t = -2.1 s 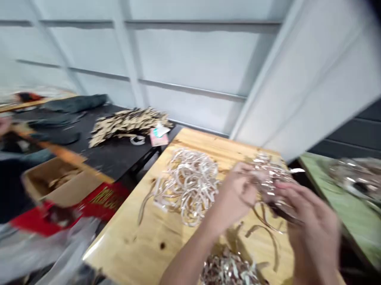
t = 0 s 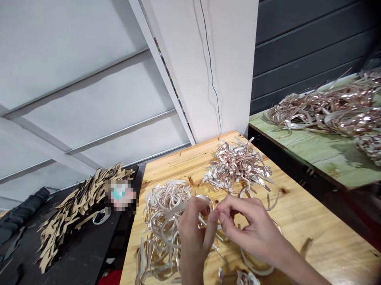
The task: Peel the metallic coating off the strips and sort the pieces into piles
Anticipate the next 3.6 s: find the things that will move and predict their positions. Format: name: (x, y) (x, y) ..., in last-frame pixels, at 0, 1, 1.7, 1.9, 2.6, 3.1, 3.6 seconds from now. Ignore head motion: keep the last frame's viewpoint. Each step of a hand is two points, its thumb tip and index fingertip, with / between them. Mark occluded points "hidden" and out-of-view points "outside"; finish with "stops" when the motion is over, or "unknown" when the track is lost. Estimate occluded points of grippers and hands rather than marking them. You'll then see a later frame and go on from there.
rose-gold metallic strip with white backing: (213, 211) (220, 205) (212, 203) (208, 202) (230, 201) (229, 206) (235, 198)
left hand: (210, 210)/(212, 216) (205, 196)/(219, 209) (211, 202)/(217, 211) (211, 195)/(223, 210) (210, 191)/(219, 198) (220, 196)/(232, 214) (222, 188)/(221, 202)
right hand: (218, 216)/(220, 225) (225, 201)/(226, 208) (214, 203)/(220, 214) (217, 203)/(222, 214) (241, 179)/(248, 198) (242, 179)/(247, 197) (258, 170)/(265, 189)

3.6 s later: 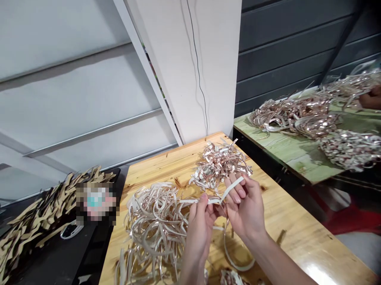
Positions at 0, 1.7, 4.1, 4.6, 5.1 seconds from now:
rose-gold metallic strip with white backing: (219, 200) (197, 207) hidden hidden hidden
left hand: (206, 191)/(206, 204) (192, 197)/(200, 212) unknown
right hand: (239, 172)/(246, 190) (203, 194)/(214, 208) unknown

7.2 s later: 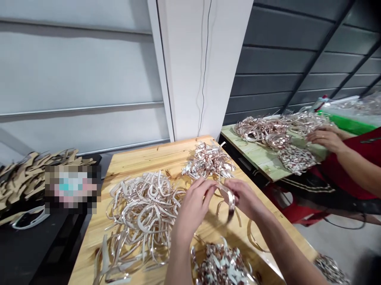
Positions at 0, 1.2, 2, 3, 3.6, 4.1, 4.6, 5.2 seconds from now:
rose-gold metallic strip with white backing: (230, 199) (186, 204) (189, 202) (187, 205) (165, 168) (174, 170) (199, 179) (201, 185)
left hand: (215, 188)/(223, 186) (202, 173)/(201, 176) (198, 174)/(197, 178) (196, 175)/(199, 180) (191, 175)/(189, 177) (193, 171)/(190, 180) (202, 178)/(202, 190) (194, 179)/(201, 188)
right hand: (225, 182)/(229, 193) (203, 175)/(202, 177) (200, 174)/(197, 179) (200, 174)/(195, 181) (198, 176)/(197, 184) (197, 173)/(198, 182) (199, 183)/(202, 188) (202, 186)/(206, 189)

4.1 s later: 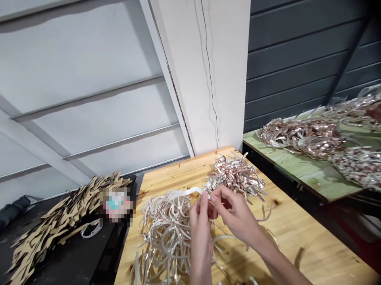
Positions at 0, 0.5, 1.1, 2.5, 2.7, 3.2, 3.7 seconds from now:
rose-gold metallic strip with white backing: (188, 192) (212, 202) (214, 210) (221, 211) (222, 211) (201, 211) (199, 221)
left hand: (205, 193)/(206, 201) (213, 203)/(217, 215) (206, 203)/(216, 213) (207, 199)/(208, 212) (211, 200)/(207, 213) (186, 207)/(198, 210) (202, 213)/(212, 217)
right hand: (209, 196)/(212, 205) (213, 207)/(216, 213) (215, 211)/(219, 215) (241, 198)/(243, 207) (244, 198)/(246, 207) (208, 206)/(220, 212) (211, 209)/(215, 222)

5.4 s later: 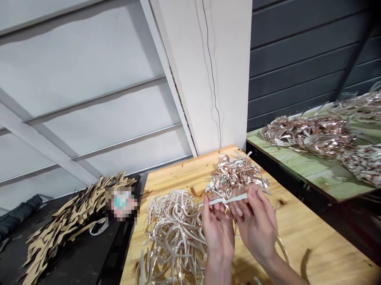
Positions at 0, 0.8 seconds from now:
rose-gold metallic strip with white backing: (226, 201) (202, 205)
right hand: (247, 188)/(247, 203) (211, 199)/(215, 213)

